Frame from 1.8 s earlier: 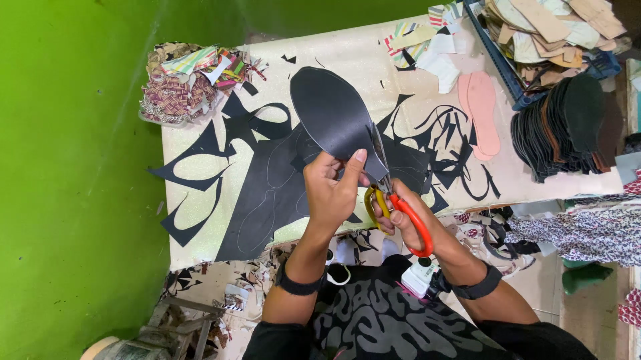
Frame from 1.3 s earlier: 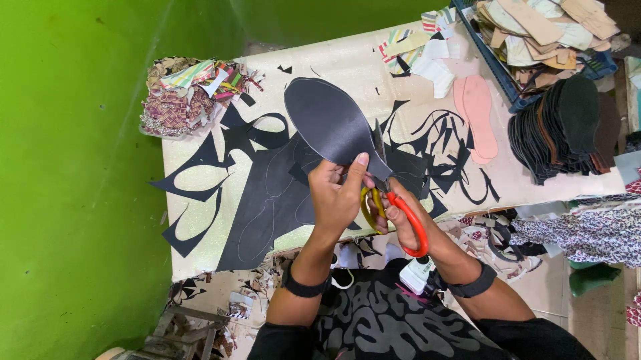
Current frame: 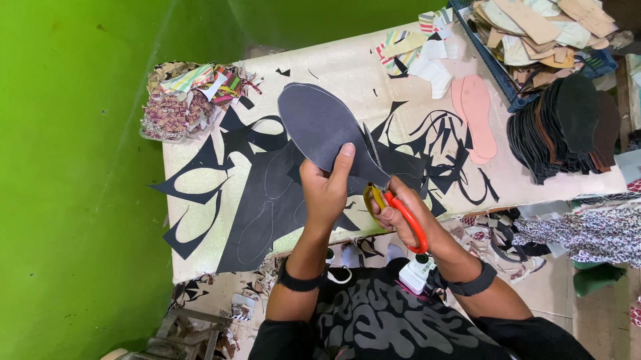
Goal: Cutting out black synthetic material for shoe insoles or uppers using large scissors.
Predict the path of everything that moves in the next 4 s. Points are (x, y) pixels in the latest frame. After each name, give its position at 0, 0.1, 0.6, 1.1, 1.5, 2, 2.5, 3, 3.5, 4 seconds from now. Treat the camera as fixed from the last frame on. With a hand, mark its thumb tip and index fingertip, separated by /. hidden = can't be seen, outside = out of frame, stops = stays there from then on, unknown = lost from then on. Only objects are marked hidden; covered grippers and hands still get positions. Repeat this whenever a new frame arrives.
black insole-shaped piece: (325, 131) (325, 130) (328, 136) (334, 138) (337, 142) (343, 148) (349, 152) stops
large scissors with red and yellow handles: (384, 189) (384, 190) (386, 190) (385, 187) (387, 188) (390, 191) (394, 196) stops
left hand: (348, 148)/(352, 149) (349, 148)/(355, 153) (352, 149)/(358, 149) (357, 150)/(362, 151) (359, 155)/(364, 158) (367, 163)/(371, 172) (371, 167)/(375, 176) (371, 165)/(376, 174) (368, 163)/(373, 170) (368, 165)/(374, 177)
right hand: (389, 215)/(383, 202) (389, 216)/(370, 198) (387, 210)/(380, 205) (387, 210)/(371, 201) (389, 209)/(383, 202) (393, 214)/(373, 188) (397, 231)/(374, 192) (405, 226)/(375, 183) (410, 224)/(372, 188) (406, 224)/(376, 190)

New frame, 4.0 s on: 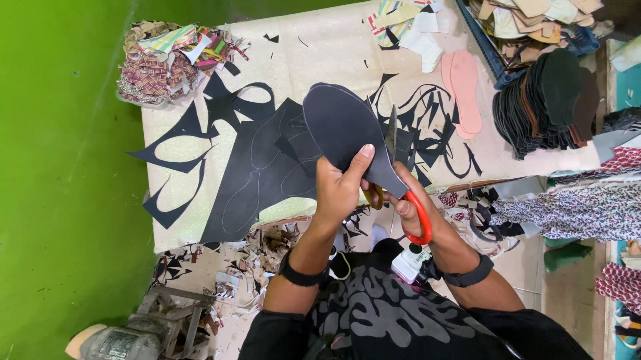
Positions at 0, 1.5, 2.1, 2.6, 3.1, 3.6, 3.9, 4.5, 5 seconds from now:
black insole-shaped piece: (347, 134) (346, 146) (343, 130) (397, 129) (433, 132) (422, 140) (422, 142) (389, 155) (378, 161)
large scissors with red and yellow handles: (395, 180) (394, 182) (427, 174) (456, 184) (522, 193) (545, 181) (540, 183) (482, 213) (458, 203)
left hand: (368, 148)/(373, 160) (369, 154)/(370, 155) (365, 138)/(366, 125) (430, 150)/(421, 132) (475, 149)/(464, 130) (459, 154)/(448, 136) (462, 156)/(448, 137) (423, 165)/(403, 142) (407, 175)/(397, 161)
right hand: (406, 210)/(373, 174) (397, 212)/(378, 186) (422, 189)/(438, 176) (461, 197)/(467, 188) (525, 219)/(517, 185) (548, 189)/(536, 178) (527, 209)/(532, 181) (503, 254)/(469, 208) (481, 240)/(450, 202)

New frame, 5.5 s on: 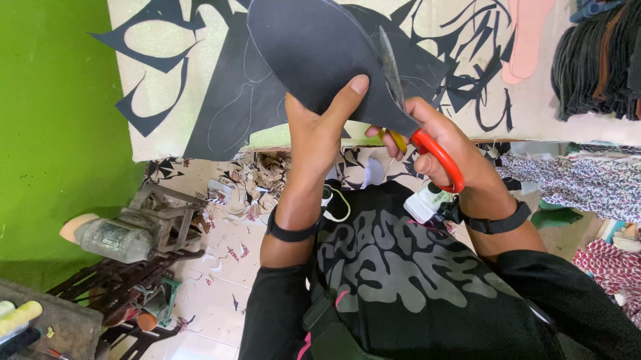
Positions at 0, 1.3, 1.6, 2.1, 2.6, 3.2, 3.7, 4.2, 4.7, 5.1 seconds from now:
black insole-shaped piece: (322, 58) (342, 54) (341, 57) (335, 54) (336, 57) (341, 60) (344, 61) (317, 57) (333, 58) (337, 62)
large scissors with red and yellow handles: (406, 122) (416, 120) (415, 120) (407, 117) (412, 119) (413, 115) (411, 111) (427, 113) (419, 141) (421, 137)
left hand: (359, 81)/(354, 66) (380, 65)/(370, 49) (382, 66)/(372, 50) (375, 54)/(366, 51) (379, 62)/(365, 53) (383, 67)/(377, 72) (386, 69)/(378, 66) (353, 72)/(344, 53) (373, 85)/(363, 67) (380, 83)/(374, 73)
right hand: (426, 169)/(383, 121) (441, 178)/(384, 108) (439, 180)/(386, 113) (415, 176)/(382, 114) (432, 177)/(381, 113) (433, 181)/(384, 110) (432, 172)/(389, 120) (444, 175)/(405, 113) (443, 198)/(393, 132) (454, 200)/(389, 130)

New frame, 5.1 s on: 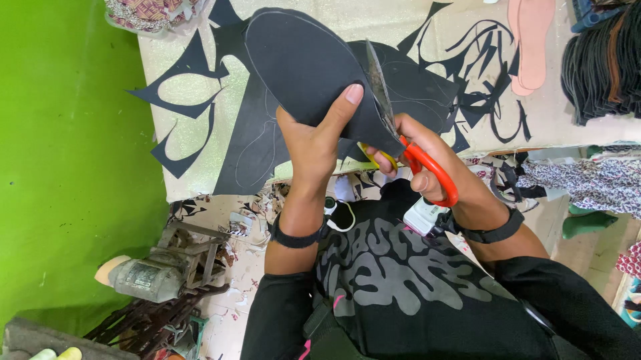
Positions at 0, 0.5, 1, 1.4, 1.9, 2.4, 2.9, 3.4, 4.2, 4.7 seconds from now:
black insole-shaped piece: (312, 78) (310, 83) (313, 88) (321, 89) (331, 95) (347, 94) (365, 99) (371, 105) (367, 109) (364, 111)
large scissors with red and yellow handles: (397, 136) (394, 139) (398, 139) (400, 139) (410, 130) (440, 124) (463, 112) (446, 133) (421, 156) (415, 158)
left hand: (352, 91)/(348, 84) (352, 93)/(343, 84) (356, 97)/(344, 85) (364, 99)/(354, 89) (367, 106)/(360, 95) (370, 102)/(358, 91) (376, 100)/(376, 95) (382, 105)/(378, 92) (392, 113)/(380, 93) (388, 113)/(378, 99)
right hand: (427, 188)/(371, 134) (425, 192)/(370, 149) (440, 186)/(363, 139) (438, 187)/(375, 147) (442, 187)/(396, 130) (449, 182)/(426, 117) (445, 155)/(452, 122) (449, 183)/(441, 128) (438, 202)/(403, 158) (421, 203)/(400, 161)

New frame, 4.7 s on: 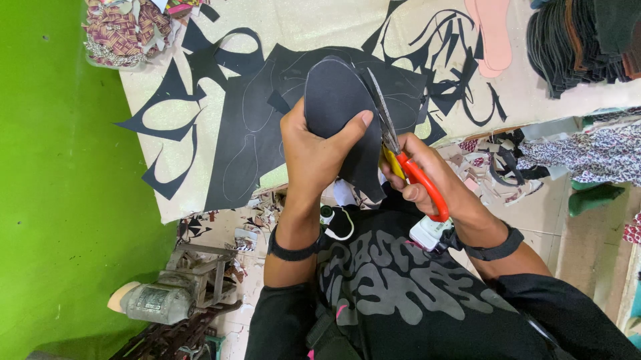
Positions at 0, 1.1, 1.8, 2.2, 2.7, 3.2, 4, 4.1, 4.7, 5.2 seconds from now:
black insole-shaped piece: (343, 114) (348, 121) (346, 124) (346, 129) (346, 141) (348, 150) (348, 159) (349, 161) stops
left hand: (365, 113)/(354, 101) (371, 121)/(359, 109) (367, 127)/(357, 112) (367, 131)/(359, 115) (365, 139)/(356, 121) (355, 123)/(357, 118) (355, 131)/(360, 132) (357, 133)/(359, 134) (357, 132)/(362, 139) (358, 133)/(363, 139)
right hand: (408, 195)/(386, 158) (413, 187)/(385, 152) (413, 185)/(388, 156) (411, 181)/(389, 159) (408, 180)/(386, 166) (406, 181)/(385, 160) (411, 189)/(379, 162) (410, 196)/(375, 150) (414, 190)/(381, 161) (402, 192)/(373, 153)

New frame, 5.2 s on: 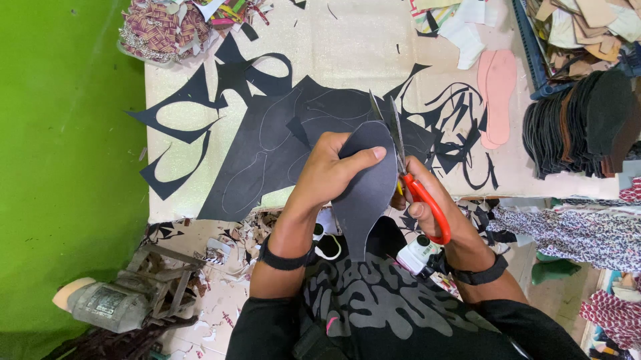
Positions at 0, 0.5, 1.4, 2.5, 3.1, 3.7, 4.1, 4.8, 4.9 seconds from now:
black insole-shaped piece: (366, 180) (363, 180) (363, 180) (364, 188) (363, 191) (365, 198) (363, 180) stops
large scissors with red and yellow handles: (404, 174) (399, 178) (398, 178) (398, 182) (399, 180) (405, 169) (423, 162) (419, 175) (420, 178)
left hand: (380, 152)/(383, 158) (377, 144)/(376, 147) (375, 145)/(374, 151) (380, 153)/(376, 158) (382, 154)/(377, 159) (386, 166)/(383, 161) (376, 155)/(376, 150) (381, 158)/(379, 162) (381, 158)/(382, 160)
right hand: (417, 211)/(385, 174) (427, 218)/(388, 182) (426, 223)/(386, 178) (418, 230)/(385, 181) (421, 227)/(388, 185) (422, 211)/(394, 173) (416, 187)/(423, 172) (434, 214)/(412, 178) (437, 219)/(408, 178)

